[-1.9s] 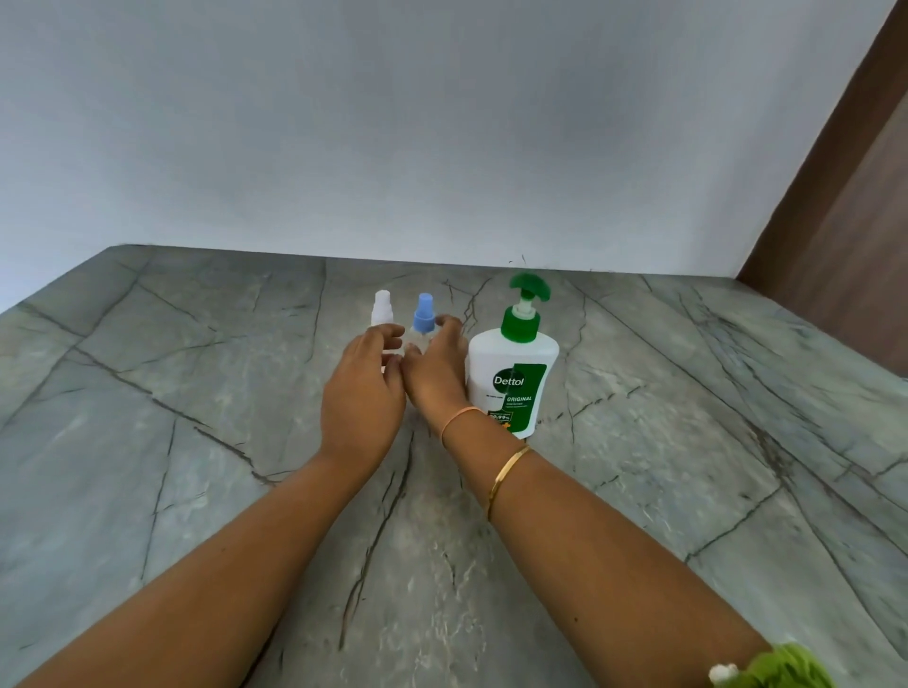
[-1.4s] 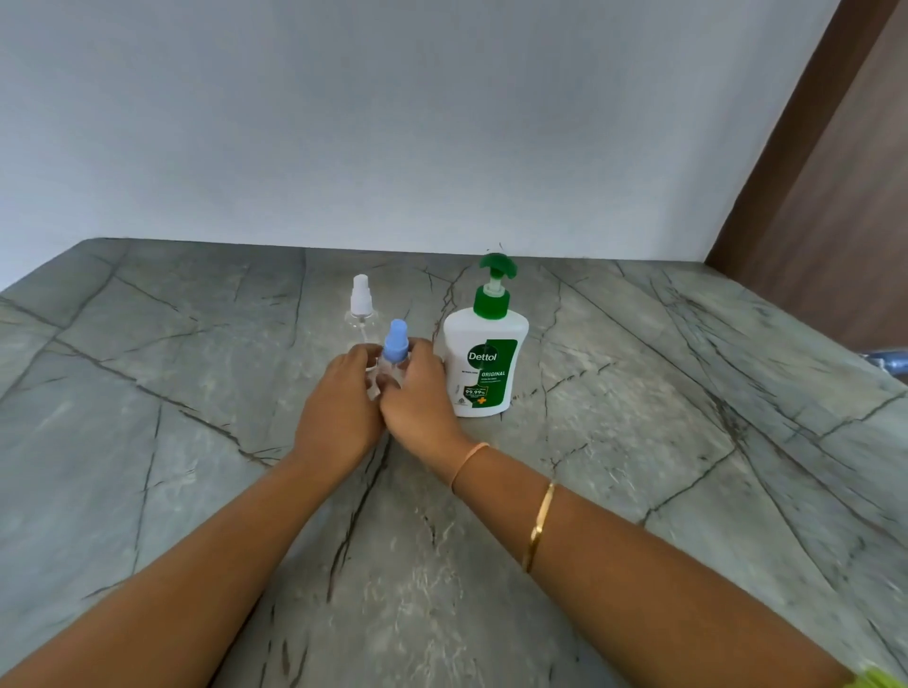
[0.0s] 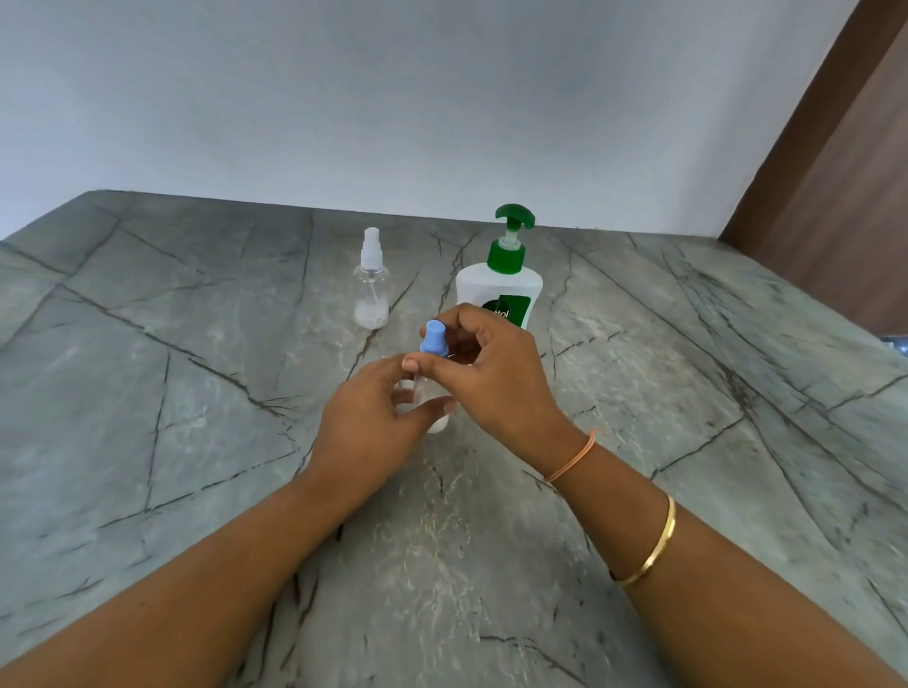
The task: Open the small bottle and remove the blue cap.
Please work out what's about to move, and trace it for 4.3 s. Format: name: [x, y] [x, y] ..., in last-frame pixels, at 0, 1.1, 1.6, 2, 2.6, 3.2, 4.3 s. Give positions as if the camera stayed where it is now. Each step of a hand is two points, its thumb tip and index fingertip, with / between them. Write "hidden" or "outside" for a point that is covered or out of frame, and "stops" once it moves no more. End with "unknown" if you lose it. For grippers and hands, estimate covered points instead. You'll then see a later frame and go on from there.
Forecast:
blue spray cap with tube: [434, 339] [442, 336] [443, 337] [445, 337] [442, 335] [446, 336] [455, 326]
right hand: [405, 355]/[425, 338] [426, 354]/[453, 299] [420, 353]/[451, 299] [422, 348]/[442, 298] [424, 350]/[444, 290] [422, 347]/[453, 293] [443, 340]/[471, 289]

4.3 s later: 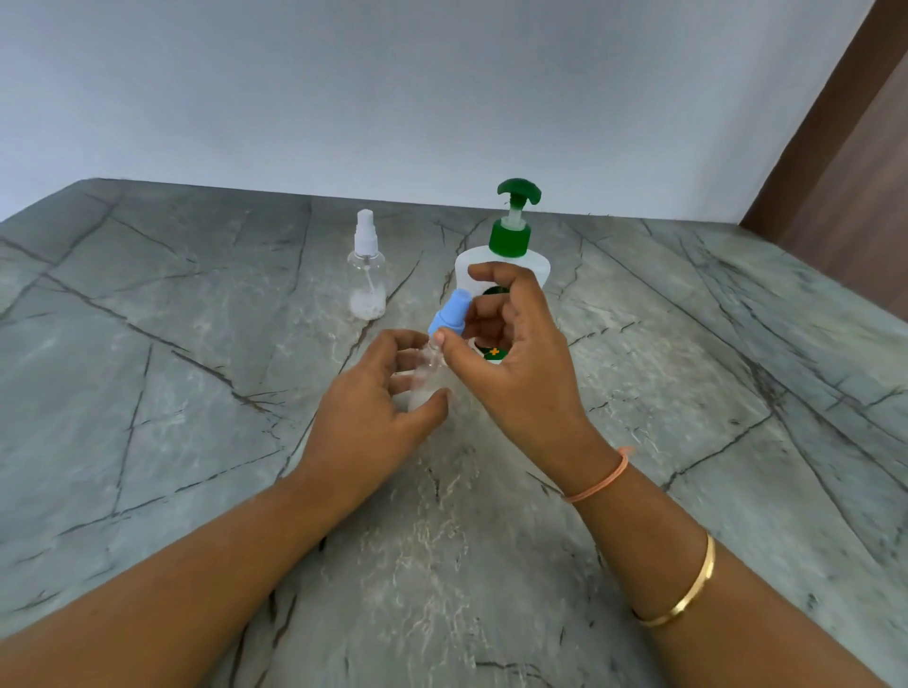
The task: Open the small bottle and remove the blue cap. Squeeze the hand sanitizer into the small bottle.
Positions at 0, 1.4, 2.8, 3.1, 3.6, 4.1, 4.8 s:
small clear plastic bottle: [426, 377] [417, 374] [413, 355] [417, 303] [436, 247] [445, 275] [446, 272]
blue spray cap with tube: [451, 314] [540, 387] stops
left hand: [457, 388]/[434, 336] [447, 390]/[422, 336] [442, 371]/[420, 321] [451, 317]/[421, 269] [472, 255]/[444, 222] [487, 277]/[467, 261] [494, 271]/[468, 252]
right hand: [438, 329]/[469, 272] [529, 390]/[533, 365] [539, 364]/[544, 330] [577, 258]/[572, 228] [546, 194]/[509, 148] [542, 205]/[505, 165] [510, 184]/[505, 169]

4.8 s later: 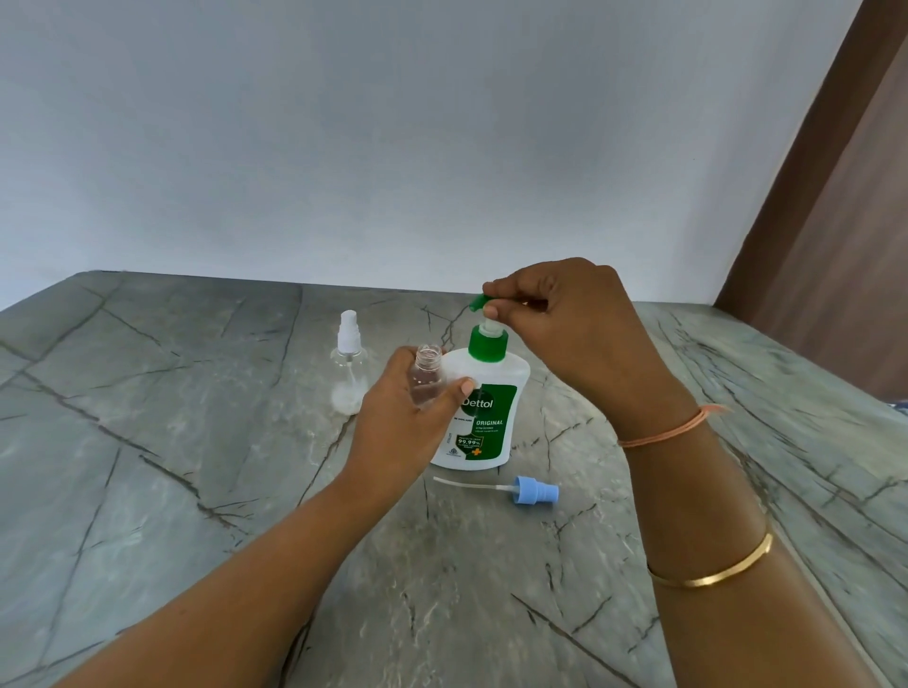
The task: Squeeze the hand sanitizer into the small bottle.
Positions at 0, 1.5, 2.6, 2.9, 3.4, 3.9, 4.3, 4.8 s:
small clear plastic bottle: [424, 376] [419, 347] [413, 338] [405, 332] [405, 334] [402, 335] stops
left hand: [471, 375]/[446, 356] [429, 369]/[412, 327] [434, 359]/[405, 312] [418, 360]/[400, 311] [414, 364]/[397, 313] [412, 363]/[395, 311] [416, 364]/[395, 317] [416, 364]/[395, 319]
right hand: [484, 297]/[479, 281] [496, 316]/[488, 293] [498, 325]/[486, 305] [503, 318]/[490, 300] [499, 338]/[486, 318] [497, 336]/[485, 308] [504, 329]/[486, 309] [505, 345]/[484, 316]

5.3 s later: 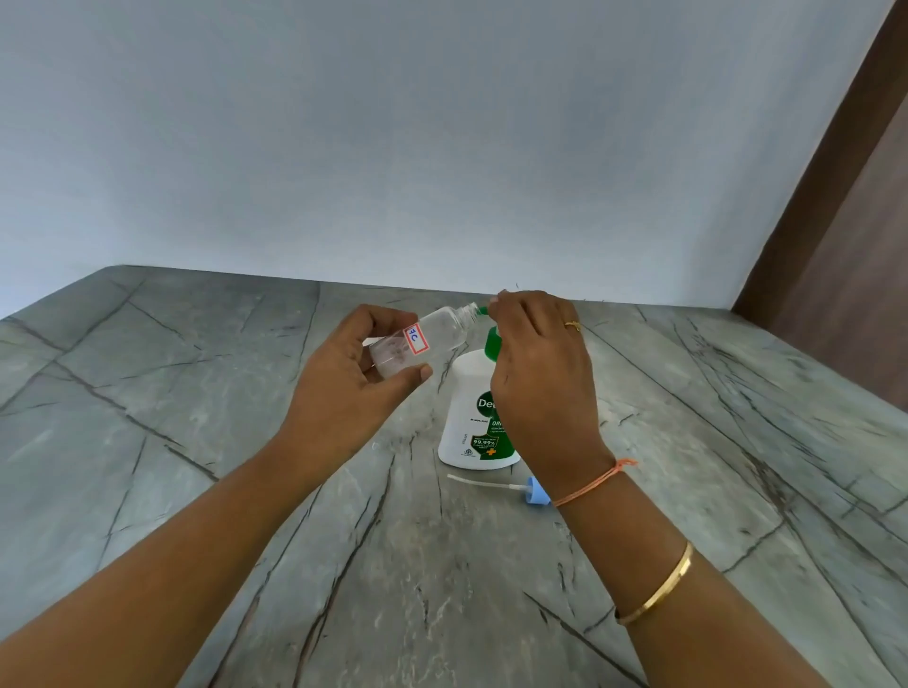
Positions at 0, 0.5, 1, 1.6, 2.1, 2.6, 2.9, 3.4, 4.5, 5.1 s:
right hand: [518, 350]/[500, 314] [521, 349]/[504, 313] [522, 337]/[506, 311] [523, 335]/[506, 313] [520, 340]/[504, 316] [520, 340]/[506, 316] [516, 342]/[503, 319] [517, 345]/[501, 320] [515, 334]/[507, 318] [510, 329]/[504, 318]

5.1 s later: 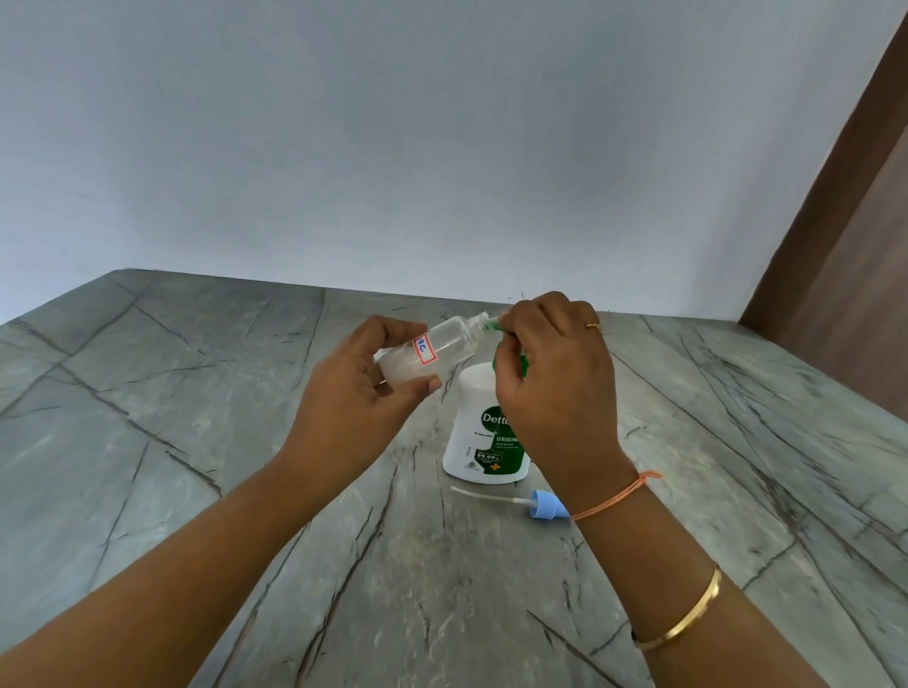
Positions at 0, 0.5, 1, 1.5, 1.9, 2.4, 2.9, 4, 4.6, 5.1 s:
right hand: [516, 340]/[510, 329] [519, 332]/[513, 324] [520, 335]/[514, 324] [516, 337]/[512, 330] [517, 335]/[513, 330] [521, 334]/[518, 325] [521, 336]/[516, 330] [519, 336]/[510, 309] [519, 337]/[507, 311] [515, 353]/[506, 319]

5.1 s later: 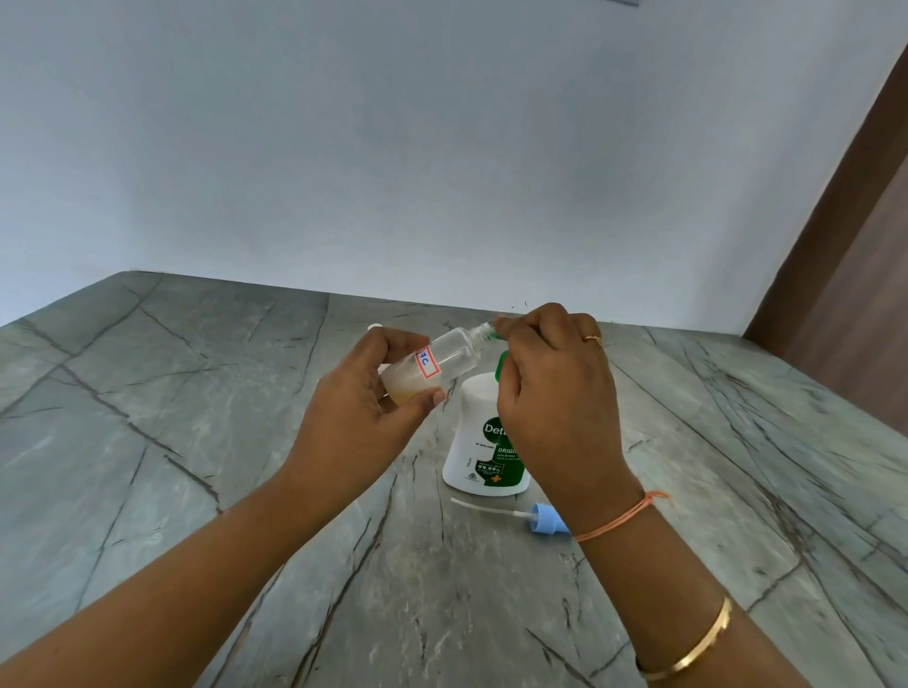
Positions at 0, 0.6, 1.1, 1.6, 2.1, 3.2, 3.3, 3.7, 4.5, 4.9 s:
right hand: [518, 364]/[509, 330] [523, 361]/[511, 328] [524, 345]/[510, 317] [520, 364]/[510, 331] [521, 362]/[513, 326] [520, 365]/[514, 331] [523, 358]/[513, 324] [524, 357]/[513, 321] [522, 353]/[512, 322] [520, 361]/[510, 331]

